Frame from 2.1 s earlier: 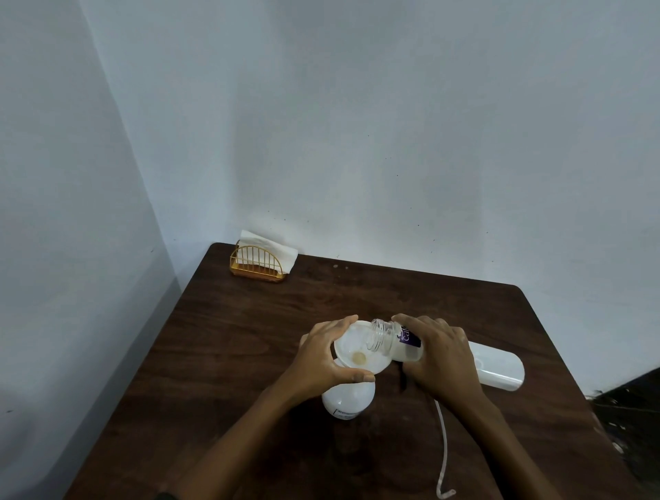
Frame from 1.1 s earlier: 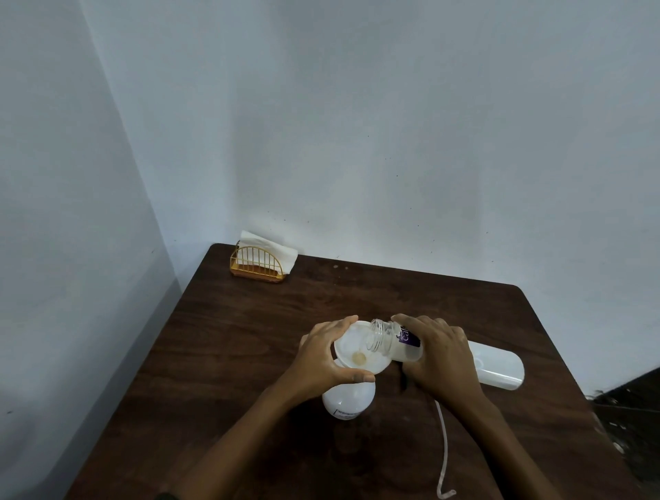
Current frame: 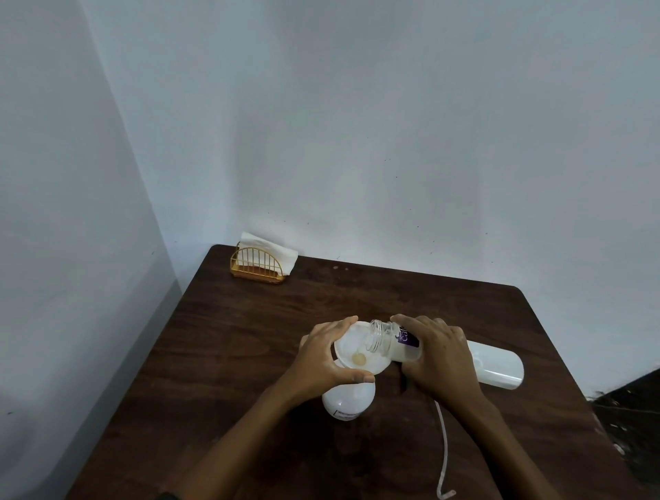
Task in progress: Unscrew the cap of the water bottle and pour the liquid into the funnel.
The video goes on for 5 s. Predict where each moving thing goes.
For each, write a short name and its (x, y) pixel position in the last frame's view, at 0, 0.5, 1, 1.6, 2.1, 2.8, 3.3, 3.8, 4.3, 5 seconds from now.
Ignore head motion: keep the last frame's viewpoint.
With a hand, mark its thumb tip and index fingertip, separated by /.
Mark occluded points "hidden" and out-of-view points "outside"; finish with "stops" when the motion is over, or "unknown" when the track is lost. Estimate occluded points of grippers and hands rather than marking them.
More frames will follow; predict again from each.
clear water bottle: (444, 353) (446, 353) (448, 355) (447, 353) (447, 353) (443, 355) (447, 327) (460, 315) (437, 336) (444, 330)
right hand: (402, 357)/(394, 318) (397, 353)/(393, 315) (401, 354)/(396, 317) (402, 354)/(393, 316) (402, 355)/(395, 317) (395, 356)/(391, 318) (440, 317)/(443, 282) (451, 308)/(456, 273) (400, 348)/(395, 311) (402, 347)/(396, 310)

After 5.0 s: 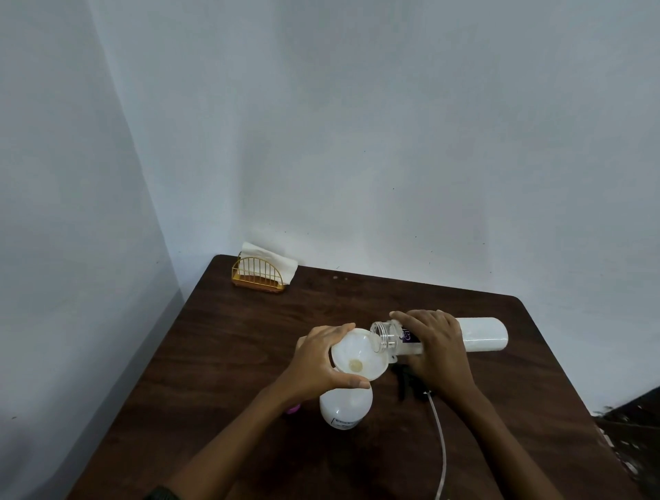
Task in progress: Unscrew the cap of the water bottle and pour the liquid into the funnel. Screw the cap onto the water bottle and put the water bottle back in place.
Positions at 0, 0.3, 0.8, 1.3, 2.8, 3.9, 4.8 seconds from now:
clear water bottle: (439, 336) (440, 335) (438, 338) (422, 350) (422, 321) (426, 310) (425, 287)
purple bottle cap: (293, 409) (293, 409) (293, 409) (293, 409) (419, 263) (423, 251) (426, 235)
left hand: (372, 379)/(355, 321) (372, 379)/(355, 321) (371, 382)/(354, 320) (353, 347)/(332, 303) (433, 272)/(419, 242) (434, 247)/(423, 226) (428, 244)/(422, 222)
right hand: (399, 354)/(392, 317) (399, 352)/(393, 316) (396, 357)/(395, 317) (397, 357)/(408, 312) (396, 302)/(407, 271) (398, 290)/(413, 256) (409, 276)/(411, 240)

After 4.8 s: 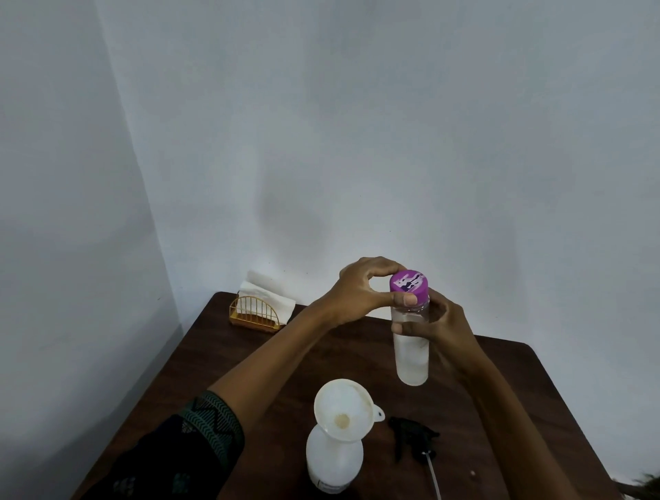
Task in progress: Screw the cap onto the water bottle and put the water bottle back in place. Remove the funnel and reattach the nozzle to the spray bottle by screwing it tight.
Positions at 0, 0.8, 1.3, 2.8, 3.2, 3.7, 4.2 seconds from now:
clear water bottle: (410, 338) (318, 298) stops
purple bottle cap: (408, 286) (321, 268) stops
white plastic funnel: (344, 410) (344, 410) (344, 410) (353, 311) (348, 319) stops
left hand: (412, 293)/(408, 270) (256, 310)/(263, 298) (281, 335)/(291, 326) (334, 309)/(333, 304) (334, 330)/(332, 315) (333, 334)/(326, 321) (326, 368)/(335, 358)
right hand: (393, 328)/(397, 288) (308, 293)/(324, 271) (335, 302)/(356, 271) (377, 315)/(376, 311) (368, 326)/(366, 322) (369, 332)/(368, 325) (396, 373)/(394, 364)

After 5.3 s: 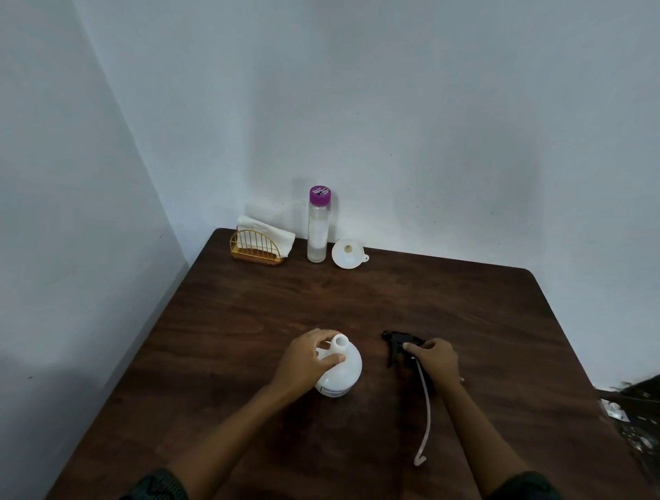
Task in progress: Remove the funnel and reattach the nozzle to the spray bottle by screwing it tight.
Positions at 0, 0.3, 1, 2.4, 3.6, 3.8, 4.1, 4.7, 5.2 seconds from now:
black spray nozzle with tube: (405, 345) (405, 343) (464, 226) (464, 259) (377, 297) (362, 309) (345, 315) (343, 340) (337, 343)
left hand: (344, 354)/(343, 334) (345, 352)/(344, 334) (339, 325)/(340, 308) (337, 327)/(337, 323) (338, 336)/(341, 321) (344, 352)/(343, 320) (343, 351)/(339, 326) stops
right hand: (404, 343)/(419, 356) (405, 351)/(416, 356) (453, 227)/(451, 220) (446, 261)/(436, 254) (370, 298)/(366, 287) (357, 311)/(355, 297) (343, 324)/(345, 312) (340, 344)/(339, 331) (334, 347)/(338, 333)

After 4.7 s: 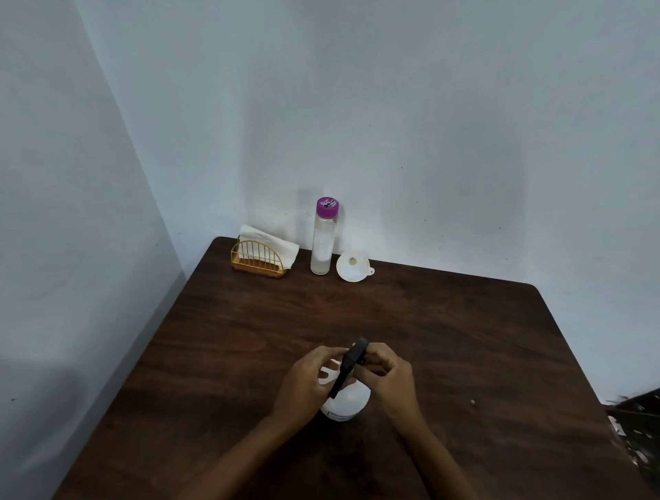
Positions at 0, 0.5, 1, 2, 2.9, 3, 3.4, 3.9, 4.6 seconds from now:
right hand: (351, 367)/(350, 353) (346, 370)/(350, 357) (339, 374)/(351, 360) (338, 371)/(351, 358) (333, 376)/(353, 358) (339, 383)/(349, 343) (337, 374)/(350, 358) (345, 378)/(349, 355) (345, 377)/(351, 357)

